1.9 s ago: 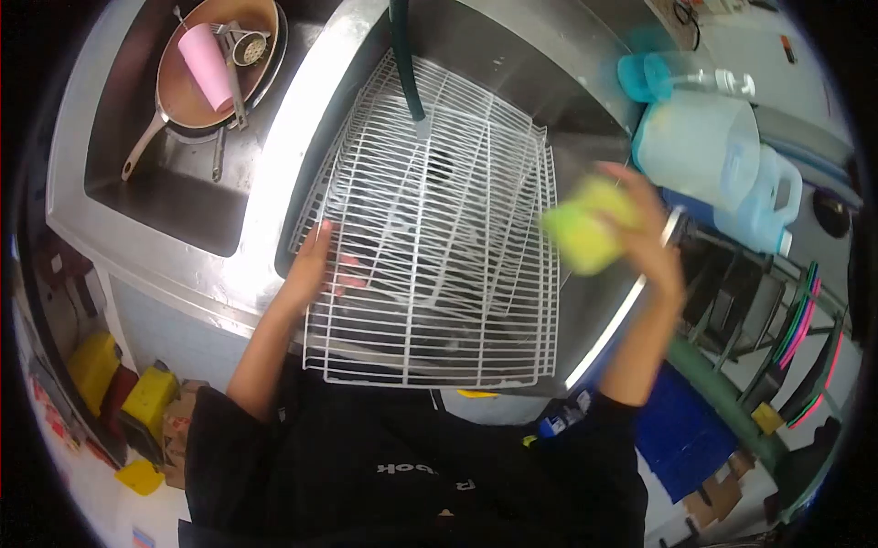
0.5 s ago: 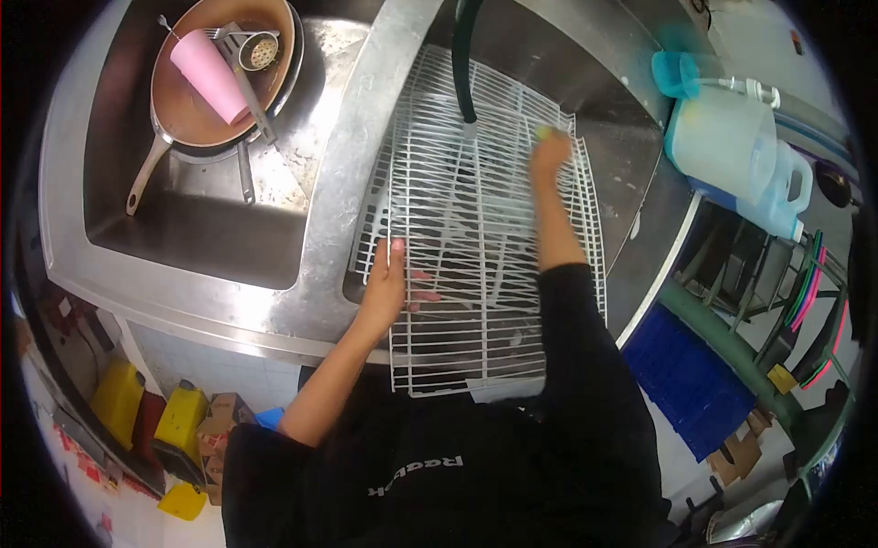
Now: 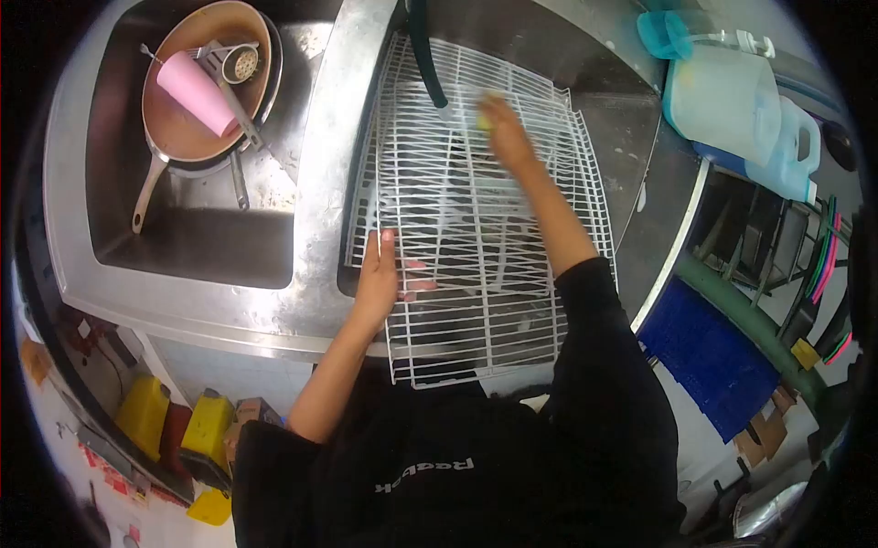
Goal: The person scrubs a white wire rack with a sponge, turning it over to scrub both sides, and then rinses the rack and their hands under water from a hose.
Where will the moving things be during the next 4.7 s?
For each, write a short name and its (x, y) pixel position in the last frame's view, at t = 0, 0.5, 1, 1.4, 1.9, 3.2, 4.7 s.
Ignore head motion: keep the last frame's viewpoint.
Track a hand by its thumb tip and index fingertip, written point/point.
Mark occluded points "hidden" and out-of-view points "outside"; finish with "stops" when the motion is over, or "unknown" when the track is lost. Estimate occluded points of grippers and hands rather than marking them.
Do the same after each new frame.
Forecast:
white wire rack: (480, 226) (491, 213) (489, 214) (506, 238) (509, 242) (492, 242) (497, 248)
yellow sponge: (486, 116) (407, 107) (583, 155) (420, 148) (473, 184) (405, 207) (459, 268)
right hand: (485, 126)/(479, 100) (409, 121)/(393, 101) (566, 172)/(564, 153) (420, 171)/(404, 154) (462, 207)/(455, 184) (388, 226)/(391, 199) (465, 278)/(464, 271)

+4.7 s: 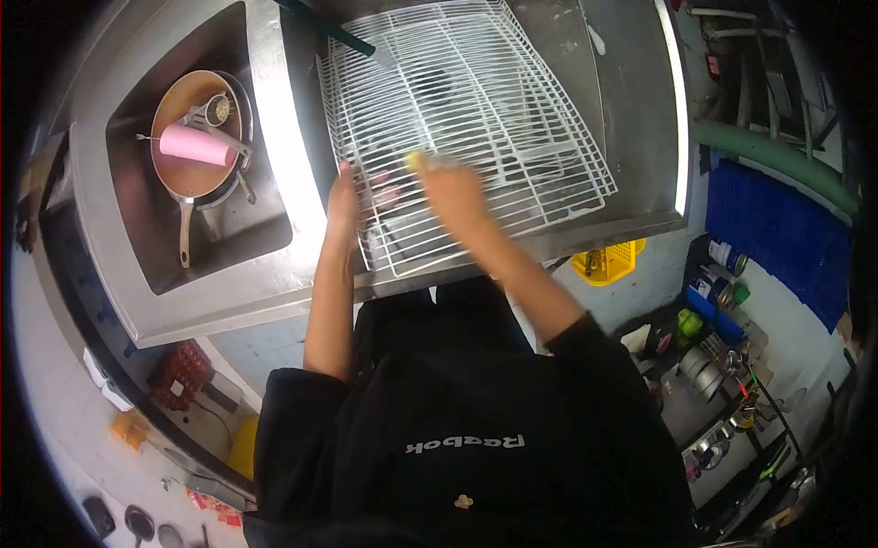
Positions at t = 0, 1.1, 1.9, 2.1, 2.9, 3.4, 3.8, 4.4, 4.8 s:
white wire rack: (456, 137) (459, 134) (454, 121) (444, 115) (436, 91) (434, 92) (426, 95) stops
yellow sponge: (417, 163) (560, 167) (574, 108) (557, 89) (485, 8) (563, 111) (489, 18) (483, 13) (501, 28)
left hand: (345, 162)/(366, 168) (349, 162)/(365, 158) (358, 162)/(358, 159) (356, 163)/(356, 159) (348, 158)/(351, 155) stops
right hand: (425, 169)/(426, 165) (552, 187)/(553, 170) (570, 114)/(569, 107) (558, 92)/(556, 87) (488, 16)/(490, 18) (570, 108)/(566, 106) (494, 13)/(489, 4) (493, 16)/(483, 8) (504, 33)/(507, 32)

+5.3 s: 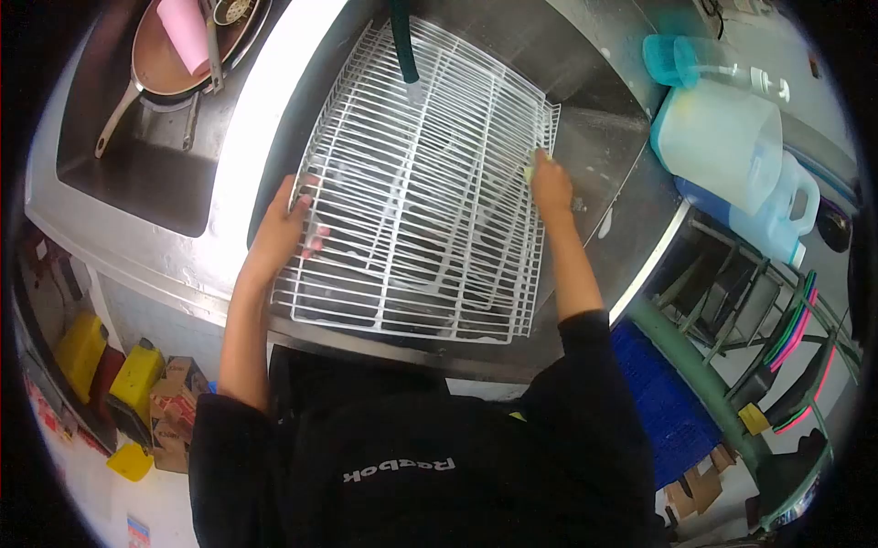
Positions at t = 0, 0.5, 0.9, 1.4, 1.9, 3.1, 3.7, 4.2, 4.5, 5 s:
white wire rack: (425, 184) (418, 191) (417, 189) (433, 175) (444, 164) (439, 156) (438, 173) (434, 173) (437, 183) (448, 186)
yellow sponge: (532, 173) (395, 205) (332, 136) (380, 65) (371, 42) (369, 39) (347, 128) (335, 149) (304, 286) (318, 277)
left hand: (309, 196)/(319, 185) (286, 175)/(312, 181) (280, 170)/(312, 192) (302, 175)/(322, 185) (308, 174)/(324, 184) (314, 180)/(320, 181) (286, 167)/(324, 180) (287, 168)/(326, 183) (288, 170)/(332, 175) (310, 181)/(346, 195)
right hand: (539, 169)/(539, 158) (393, 201)/(387, 185) (320, 167)/(328, 135) (374, 92)/(381, 63) (376, 48)/(382, 31) (376, 45)/(379, 24) (373, 152)/(360, 124) (342, 185)/(330, 165) (335, 320)/(304, 301) (342, 302)/(318, 282)

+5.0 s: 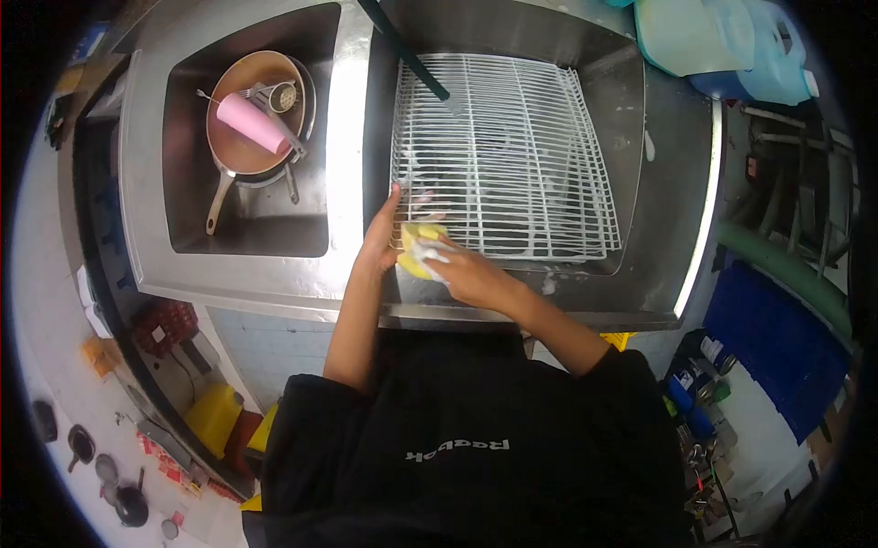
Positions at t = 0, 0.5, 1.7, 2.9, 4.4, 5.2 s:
white wire rack: (497, 158) (493, 156) (508, 151) (748, 217) (527, 252) (501, 224)
yellow sponge: (421, 251) (457, 225) (566, 216) hidden (547, 356) (429, 274)
left hand: (395, 185)/(427, 191) (389, 187)/(419, 189) (398, 166)/(423, 174) (538, 199)/(512, 187) (445, 319)/(442, 281) (392, 268)/(416, 268)
right hand: (445, 267)/(422, 254) (462, 233)/(449, 224) (570, 235)/(554, 208) unknown

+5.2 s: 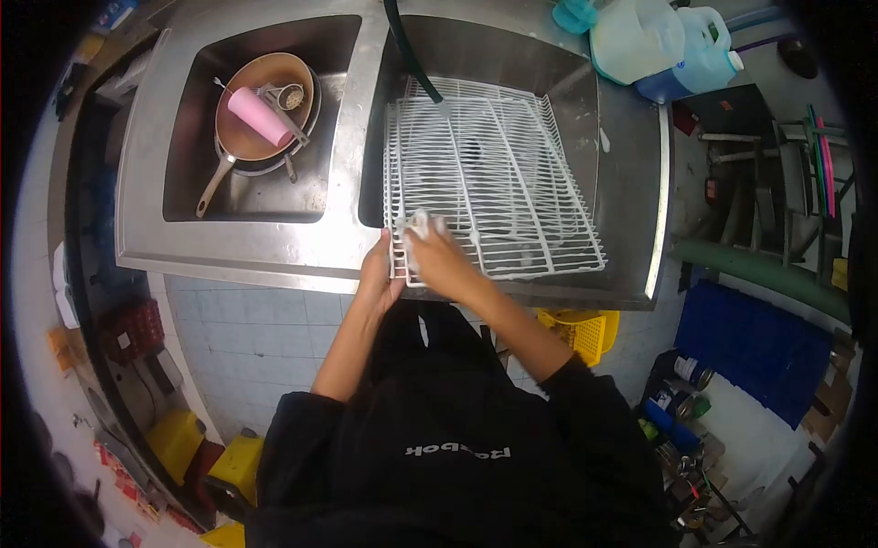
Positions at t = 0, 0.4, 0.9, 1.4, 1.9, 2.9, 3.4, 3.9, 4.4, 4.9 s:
white wire rack: (483, 189) (485, 191) (482, 191) (477, 194) (477, 192) (484, 167) (479, 171) (480, 180) (473, 157) (479, 159)
yellow sponge: (420, 230) (394, 248) (588, 247) (581, 233) (534, 207) (436, 121) (435, 124) (471, 110) (639, 28) (633, 38)
left hand: (384, 230)/(407, 229) (386, 229)/(411, 227) (403, 235)/(412, 228) (399, 236)/(406, 231) (398, 235)/(402, 233) (399, 232)/(398, 231) (402, 232)/(401, 232) (398, 233)/(402, 234) (384, 185)/(385, 194) (385, 199)/(382, 204)
right hand: (411, 254)/(404, 230) (410, 261)/(391, 238) (591, 243)/(584, 233) (568, 221)/(562, 211) (532, 194)/(537, 185) (442, 105)/(445, 102) (445, 103)/(452, 96) (485, 101)/(484, 94) (669, 4)/(671, 2) (435, 102)/(432, 104)

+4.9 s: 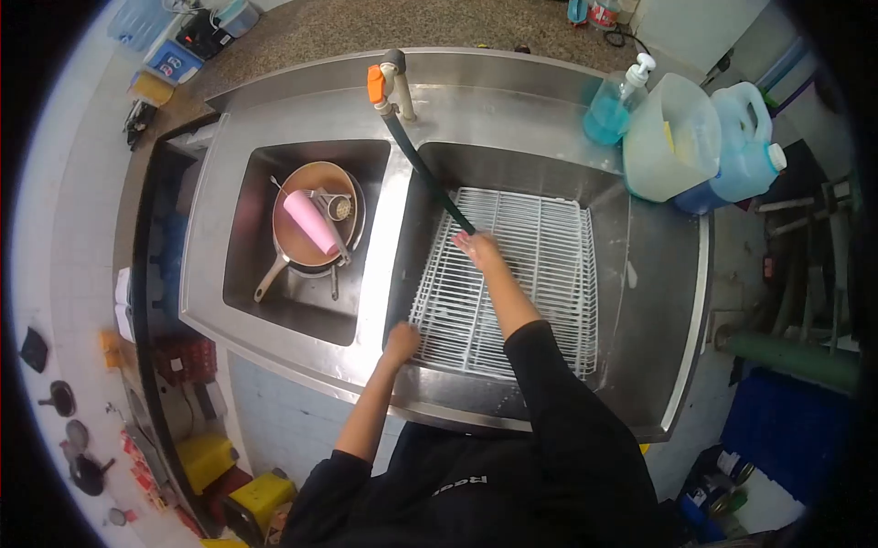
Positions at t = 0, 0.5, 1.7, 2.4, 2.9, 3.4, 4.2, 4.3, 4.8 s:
dark green hose: (423, 171) (423, 171) (425, 206) (423, 186) (423, 186) (421, 188) (403, 244) (410, 240) (417, 243)
left hand: (412, 328)/(410, 330) (468, 236)/(478, 238) (472, 315)/(478, 297) (441, 248)/(467, 246) (434, 318)/(432, 309) (405, 336)/(406, 331) (446, 314)/(441, 305) (438, 312)/(444, 322) (422, 305)/(426, 304)
right hand: (468, 229)/(466, 229) (450, 219)/(449, 228) (456, 286)/(467, 288) (478, 292)/(469, 300) (509, 378)/(534, 339) (456, 219)/(455, 224) (408, 291)/(429, 283) (425, 290)/(446, 284) (424, 291)/(441, 279)

